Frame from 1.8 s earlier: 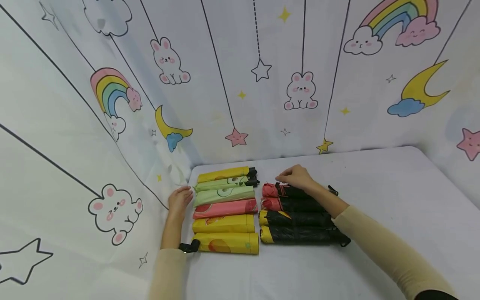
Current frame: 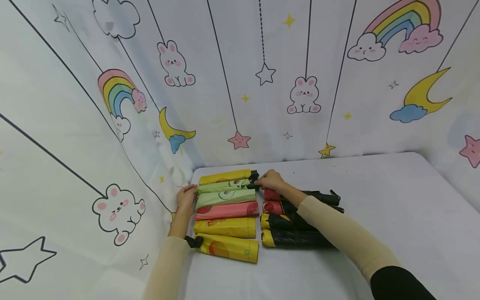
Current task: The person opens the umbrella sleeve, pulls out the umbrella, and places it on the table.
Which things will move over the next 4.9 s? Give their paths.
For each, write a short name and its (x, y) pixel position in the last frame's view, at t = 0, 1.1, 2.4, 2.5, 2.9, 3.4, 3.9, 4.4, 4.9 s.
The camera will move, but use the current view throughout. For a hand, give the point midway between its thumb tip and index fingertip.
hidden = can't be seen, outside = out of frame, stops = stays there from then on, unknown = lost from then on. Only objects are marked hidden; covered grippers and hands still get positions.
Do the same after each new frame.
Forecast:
right hand: (258, 183) (257, 183) (250, 177) (250, 176) (251, 175) (253, 175) (256, 174) (259, 173) (262, 172)

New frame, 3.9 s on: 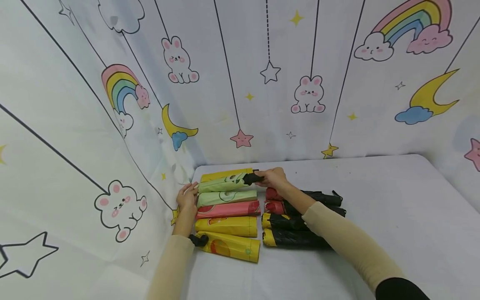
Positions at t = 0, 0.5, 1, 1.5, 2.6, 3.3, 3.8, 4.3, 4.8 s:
black folded umbrella with yellow tip: (251, 178) (254, 177) (255, 176) (257, 177) (258, 177) (261, 177) (264, 177) stops
right hand: (259, 173) (261, 172) (265, 171) (266, 170) (271, 170) (278, 170) (281, 170) (282, 170) (286, 170)

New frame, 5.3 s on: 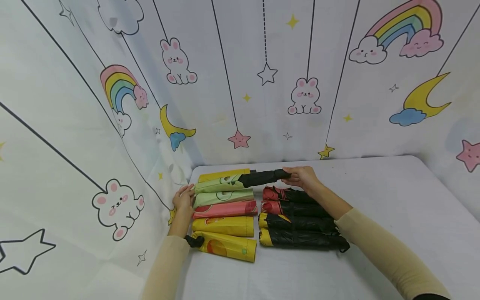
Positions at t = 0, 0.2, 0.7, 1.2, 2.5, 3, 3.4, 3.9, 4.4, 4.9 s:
black folded umbrella with yellow tip: (263, 178) (264, 177) (266, 177) (269, 176) (296, 177) (300, 181) (300, 183) (301, 184) (294, 182) (294, 182)
left hand: (190, 187) (191, 188) (191, 188) (191, 188) (192, 189) (192, 189) (192, 190) (192, 189) (192, 182) (193, 178)
right hand: (286, 170) (287, 170) (291, 169) (297, 169) (325, 173) (327, 177) (329, 180) (333, 182) (328, 173) (310, 170)

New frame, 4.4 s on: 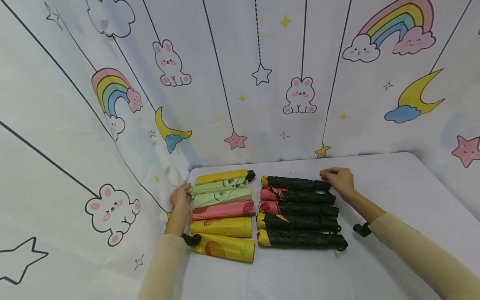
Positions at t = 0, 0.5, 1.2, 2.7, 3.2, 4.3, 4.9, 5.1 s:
right hand: (324, 172) (307, 169) (283, 164) (259, 169) (255, 171) (249, 167) stops

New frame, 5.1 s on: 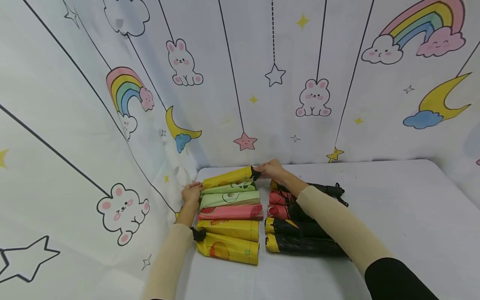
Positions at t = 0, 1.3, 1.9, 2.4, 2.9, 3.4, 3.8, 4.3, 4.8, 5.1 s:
black folded umbrella with yellow and red tip: (256, 173) (257, 171) (258, 171) (260, 171) (262, 171) (265, 171) (267, 171) (270, 170) stops
right hand: (256, 169) (262, 167) (264, 166) (268, 166) (273, 165) (278, 165) (281, 164) (286, 164) (291, 162) (294, 163)

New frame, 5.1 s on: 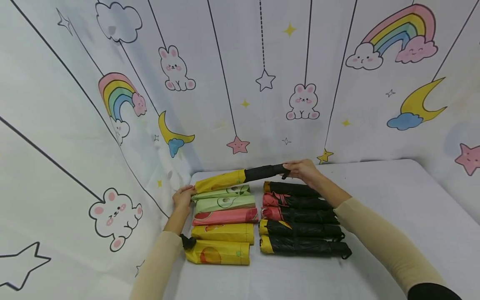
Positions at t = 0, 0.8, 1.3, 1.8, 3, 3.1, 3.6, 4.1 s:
black folded umbrella with yellow and red tip: (265, 172) (269, 170) (272, 170) (282, 170) (294, 178) stops
right hand: (286, 164) (292, 163) (299, 162) (311, 163) (326, 176) (325, 177) (323, 178) (322, 181)

